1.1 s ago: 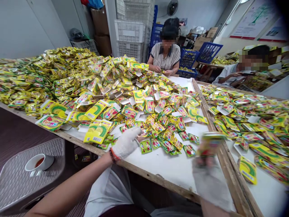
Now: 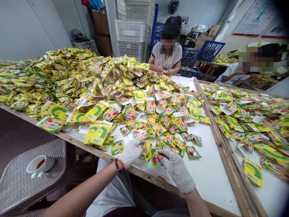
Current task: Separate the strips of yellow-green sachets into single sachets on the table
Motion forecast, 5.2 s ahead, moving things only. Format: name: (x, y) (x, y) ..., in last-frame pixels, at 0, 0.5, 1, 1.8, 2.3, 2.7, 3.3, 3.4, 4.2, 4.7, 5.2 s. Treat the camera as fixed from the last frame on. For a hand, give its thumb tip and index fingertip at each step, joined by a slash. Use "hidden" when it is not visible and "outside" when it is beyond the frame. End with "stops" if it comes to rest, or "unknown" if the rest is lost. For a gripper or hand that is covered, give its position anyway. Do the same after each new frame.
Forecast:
yellow snack carton: (140, 134) (140, 134) (140, 134) (143, 134) (147, 153) (150, 157) (153, 159) (153, 155) (284, 140) hidden hidden
bunch of yellow-green sachets: (156, 159) (156, 148) (157, 151) (166, 153) (171, 159) (166, 159) (164, 157) (163, 157) hidden hidden hidden
bunch of yellow-green sachets: hidden hidden hidden hidden hidden hidden hidden hidden hidden (162, 133) (157, 149)
left hand: (149, 147)/(147, 146) (150, 146)/(146, 145) (150, 146)/(145, 148) (143, 137)/(144, 134) (144, 149)/(154, 147) (147, 161)/(150, 149) (148, 163)/(154, 152) (148, 161)/(154, 150) (153, 138)/(148, 135) (146, 139)/(143, 139) (153, 152)/(150, 149)
right hand: (159, 155)/(156, 153) (160, 148)/(160, 154) (161, 153)/(160, 150) (167, 151)/(167, 144) (172, 155)/(172, 151) (166, 155)/(166, 153) (165, 157)/(161, 151) (165, 158)/(162, 153) (232, 160)/(224, 149) (162, 134)/(164, 132) (157, 150)/(157, 146)

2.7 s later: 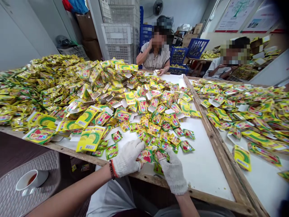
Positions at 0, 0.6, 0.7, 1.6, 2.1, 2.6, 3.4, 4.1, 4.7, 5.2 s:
yellow snack carton: (145, 157) (147, 158) (147, 155) (257, 125) hidden hidden hidden hidden hidden hidden
yellow snack carton: (94, 139) (94, 139) (94, 139) (94, 139) (94, 139) (94, 139) (136, 154) (148, 158) (150, 159) hidden
bunch of yellow-green sachets: hidden hidden hidden hidden (155, 132) (150, 148) (160, 150) (157, 154) hidden hidden
left hand: (142, 161)/(144, 148) (143, 163)/(148, 151) (143, 161)/(148, 149) (147, 137)/(142, 135) (139, 139)/(136, 139) (146, 151)/(143, 149) (136, 157)/(135, 149) (141, 164)/(147, 152) (144, 164)/(149, 151) (144, 139)/(143, 134)
right hand: (160, 153)/(160, 151) (159, 155)/(155, 150) (159, 156)/(156, 151) (218, 149)/(211, 140) (155, 132)/(157, 130) (150, 149)/(151, 145) (160, 147)/(160, 146) (156, 155)/(154, 152) (152, 160)/(149, 162) unknown

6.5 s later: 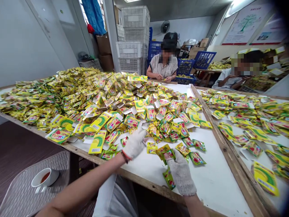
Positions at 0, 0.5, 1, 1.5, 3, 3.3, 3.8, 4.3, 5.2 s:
yellow snack carton: hidden (143, 138) (153, 156) (157, 163) (159, 164) (160, 163) (158, 165) hidden hidden
bunch of yellow-green sachets: (166, 153) (167, 153) (167, 162) (170, 167) hidden hidden hidden hidden hidden
bunch of yellow-green sachets: hidden hidden hidden hidden hidden hidden hidden (152, 148) (153, 161)
left hand: (147, 138)/(149, 136) (137, 144)/(140, 133) (147, 160)/(152, 150) (152, 169)/(157, 154) (153, 169)/(158, 154) (155, 169)/(159, 154) (156, 164)/(154, 155) (144, 138)/(147, 132) (152, 154)/(150, 160)
right hand: (165, 152)/(166, 148) (167, 151)/(168, 148) (167, 160)/(165, 156) (166, 166)/(162, 164) (168, 162)/(165, 162) (164, 165)/(160, 167) (168, 164)/(170, 171) (157, 150)/(155, 145) (159, 160)/(153, 153)

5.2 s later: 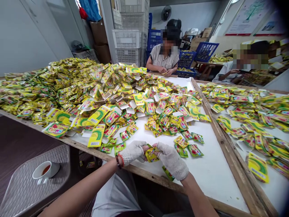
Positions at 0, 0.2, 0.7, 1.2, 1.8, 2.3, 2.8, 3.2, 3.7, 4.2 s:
yellow snack carton: (96, 136) (96, 136) (95, 131) (139, 147) (147, 153) (153, 155) (157, 154) (229, 132) hidden hidden
bunch of yellow-green sachets: (152, 154) (149, 158) (149, 154) (161, 151) (161, 156) hidden hidden hidden hidden hidden
bunch of yellow-green sachets: hidden hidden hidden hidden hidden hidden hidden hidden (178, 145) (167, 151)
left hand: (151, 147)/(149, 153) (152, 155)/(149, 155) (109, 139)/(104, 132) (137, 153)/(138, 149) (146, 160)/(151, 145) (150, 159)/(155, 144) (159, 161)/(158, 150) (145, 135)/(143, 132) (174, 156)/(172, 150) (164, 149)/(163, 146)
right hand: (157, 152)/(152, 146) (156, 153)/(150, 146) (149, 154)/(147, 149) (162, 149)/(162, 149) (160, 152)/(159, 151) (162, 155)/(159, 158) (160, 159)/(160, 165) (214, 148)/(209, 144) (179, 143)/(182, 139) (170, 148)/(170, 149)

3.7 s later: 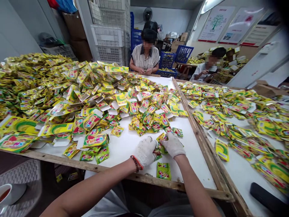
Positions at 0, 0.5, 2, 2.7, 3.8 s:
yellow snack carton: (95, 140) (95, 140) (122, 140) (133, 139) (139, 152)
bunch of yellow-green sachets: (161, 141) (149, 149) (146, 153) (147, 150) (152, 151)
left hand: (157, 153)/(155, 147) (146, 148)/(146, 145) (124, 151)/(123, 131) (130, 147)/(134, 133) (139, 160)/(138, 147)
right hand: (162, 139)/(165, 136) (151, 146)/(153, 146) (147, 151)/(147, 147) (148, 148)/(148, 144) (152, 148)/(154, 147)

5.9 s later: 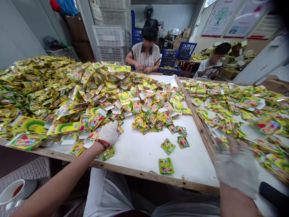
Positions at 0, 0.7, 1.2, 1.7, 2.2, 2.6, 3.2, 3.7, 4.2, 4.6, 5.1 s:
yellow snack carton: (96, 119) (96, 119) (96, 119) (95, 118) (121, 132) (144, 144) (145, 151) (146, 150) (145, 151) (145, 150) (147, 155)
bunch of yellow-green sachets: hidden (148, 153) (147, 150) (145, 151) (153, 140) (160, 140) (154, 147) hidden hidden hidden hidden
left hand: (118, 130)/(117, 124) (142, 142)/(143, 141) (146, 148)/(146, 143) (98, 123)/(95, 112) unknown
right hand: (236, 144)/(236, 132) (154, 151)/(151, 151) (148, 146)/(149, 140) (144, 146)/(145, 145) (152, 138)/(154, 136) (159, 137)/(161, 137) (154, 146)/(152, 142) (153, 152)/(149, 153) (151, 155)/(148, 156) (148, 152)/(149, 159) (159, 155)/(155, 153)

